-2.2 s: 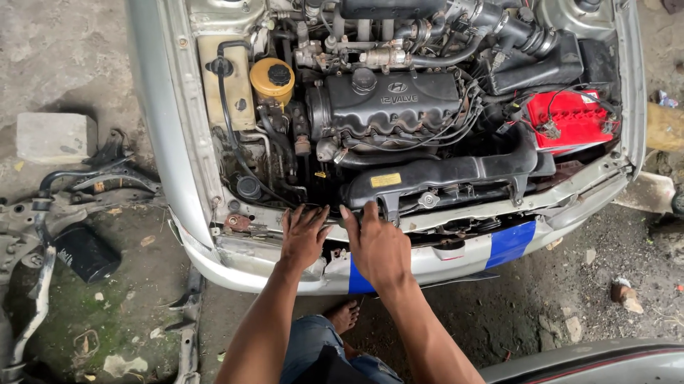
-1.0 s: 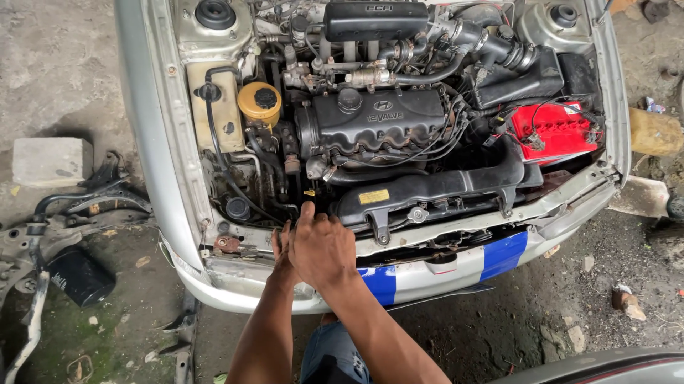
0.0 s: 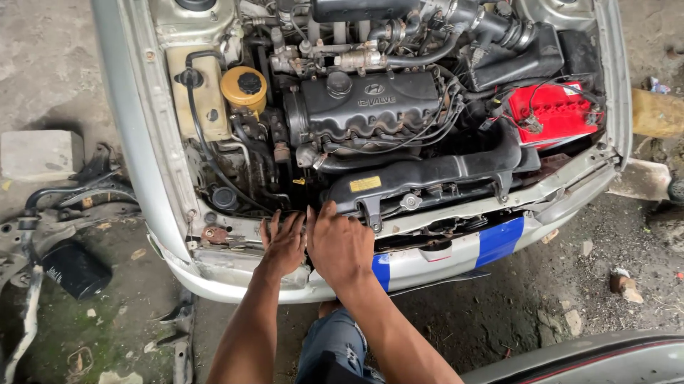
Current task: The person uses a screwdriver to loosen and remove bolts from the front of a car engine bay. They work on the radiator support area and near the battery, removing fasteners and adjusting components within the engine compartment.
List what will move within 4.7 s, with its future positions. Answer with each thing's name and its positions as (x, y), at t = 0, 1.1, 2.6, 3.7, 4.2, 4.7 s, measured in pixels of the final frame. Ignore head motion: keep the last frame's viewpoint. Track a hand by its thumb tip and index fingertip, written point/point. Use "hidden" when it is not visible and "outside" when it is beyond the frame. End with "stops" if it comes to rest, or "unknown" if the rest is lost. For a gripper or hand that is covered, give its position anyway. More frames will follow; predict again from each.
right hand: (310, 216)/(330, 215) (304, 235)/(322, 224) (305, 231)/(327, 222) (299, 232)/(324, 214) (298, 238)/(315, 219) (298, 237)/(316, 223)

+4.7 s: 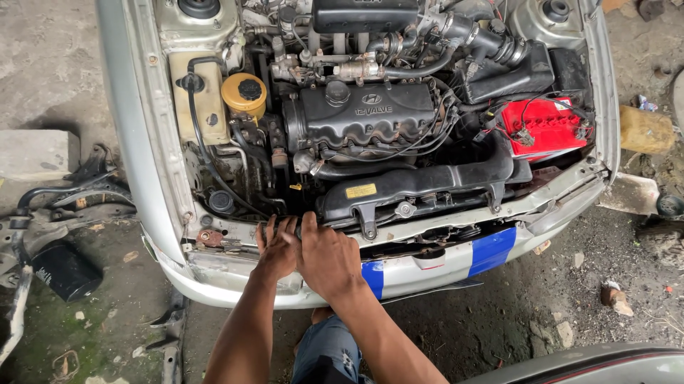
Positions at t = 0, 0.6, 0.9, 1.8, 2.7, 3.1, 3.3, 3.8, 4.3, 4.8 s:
black-handled screwdriver: hidden hidden (421, 236) (416, 235) (393, 226) (393, 226) (393, 225) hidden hidden hidden
left hand: (299, 246)/(294, 219) (300, 239)/(297, 219) (324, 243)/(322, 216) (373, 241)/(379, 228) (385, 235)/(386, 225) (380, 235)/(380, 230) (385, 233)/(383, 229) (382, 240)/(380, 232) (382, 239)/(381, 230) (387, 236)/(383, 230)
right hand: (293, 241)/(311, 227) (306, 246)/(328, 254) (406, 236)/(422, 255) (412, 236)/(427, 244) (406, 209)/(408, 218) (394, 208)/(408, 214) (404, 206)/(418, 209) (402, 215)/(414, 215) (403, 211)/(411, 216) (408, 208)/(421, 219)

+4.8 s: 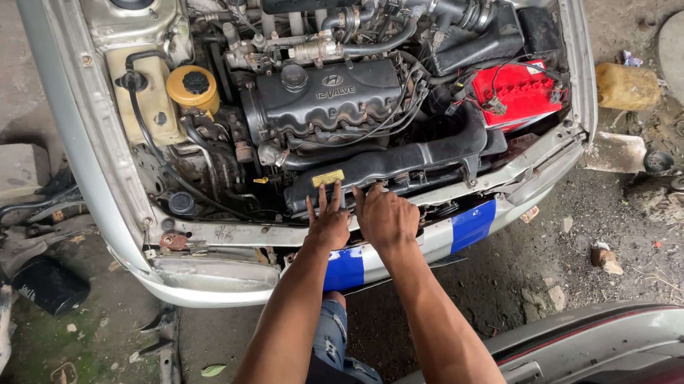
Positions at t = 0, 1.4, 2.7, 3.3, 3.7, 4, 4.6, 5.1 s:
left hand: (349, 222)/(347, 216) (341, 227)/(345, 212) (350, 221)/(348, 215) (348, 221)/(346, 215) (343, 227)/(347, 202) (345, 226)/(348, 210) (348, 222)/(347, 215) (346, 222)/(346, 217)
right hand: (356, 193)/(374, 202) (352, 198)/(366, 205) (354, 199)/(373, 207) (353, 198)/(372, 196) (344, 200)/(363, 200) (351, 197)/(365, 201) stops

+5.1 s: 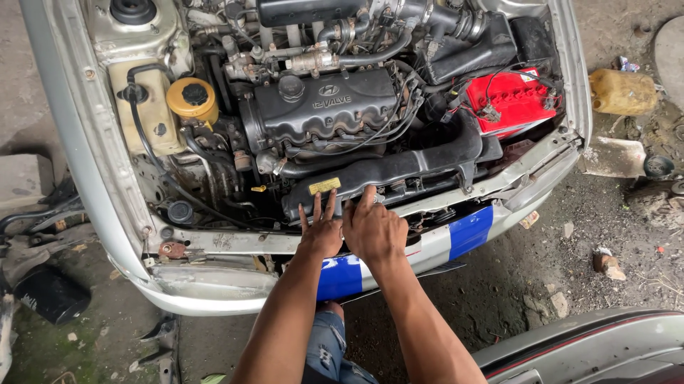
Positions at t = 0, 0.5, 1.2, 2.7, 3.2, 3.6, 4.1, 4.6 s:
black-handled screwdriver: hidden hidden (527, 192) (553, 167) (557, 171) hidden hidden hidden
left hand: (341, 229)/(342, 225) (346, 226)/(345, 221) (443, 213)/(440, 201) (494, 191)/(480, 181) (509, 184)/(504, 184) (497, 189)/(484, 182) (498, 185)/(480, 175) (505, 169)/(500, 173)
right hand: (346, 204)/(364, 205) (352, 207)/(366, 212) (518, 177)/(517, 192) (559, 166)/(560, 177) (559, 166)/(561, 171) (542, 154)/(550, 157) (544, 148)/(550, 155) (545, 151)/(546, 147)

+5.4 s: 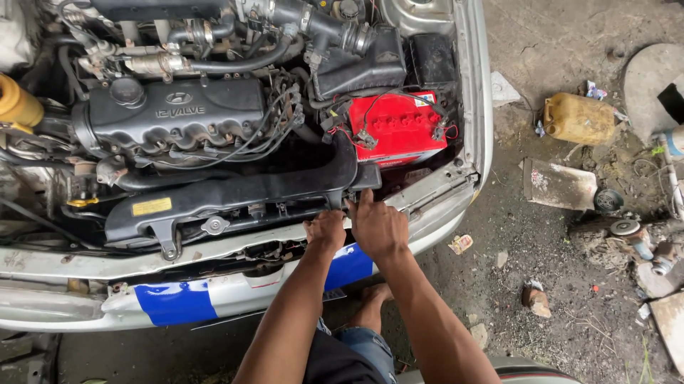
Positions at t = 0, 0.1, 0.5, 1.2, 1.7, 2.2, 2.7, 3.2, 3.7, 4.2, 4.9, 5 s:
right hand: (349, 204)/(368, 202) (347, 202)/(368, 207) (347, 201)/(368, 204) (341, 205)/(356, 209) (340, 206)/(356, 210) (333, 209)/(354, 206) (338, 210)/(358, 212) (340, 208)/(361, 205) (346, 206)/(365, 206) (343, 207)/(367, 199) (346, 206)/(367, 216) (345, 207)/(369, 208)

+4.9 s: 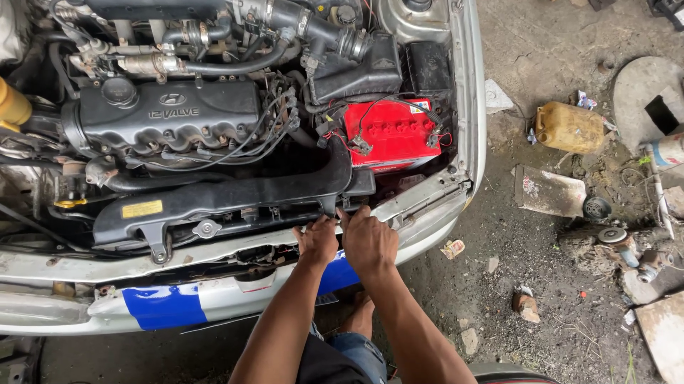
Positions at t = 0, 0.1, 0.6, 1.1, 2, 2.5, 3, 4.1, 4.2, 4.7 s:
right hand: (341, 214)/(362, 224) (340, 214)/(364, 215) (334, 214)/(358, 201) (332, 215)/(355, 199) (343, 211)/(362, 202) (343, 212)/(360, 202) (339, 207)/(355, 205) (344, 207)/(365, 214) stops

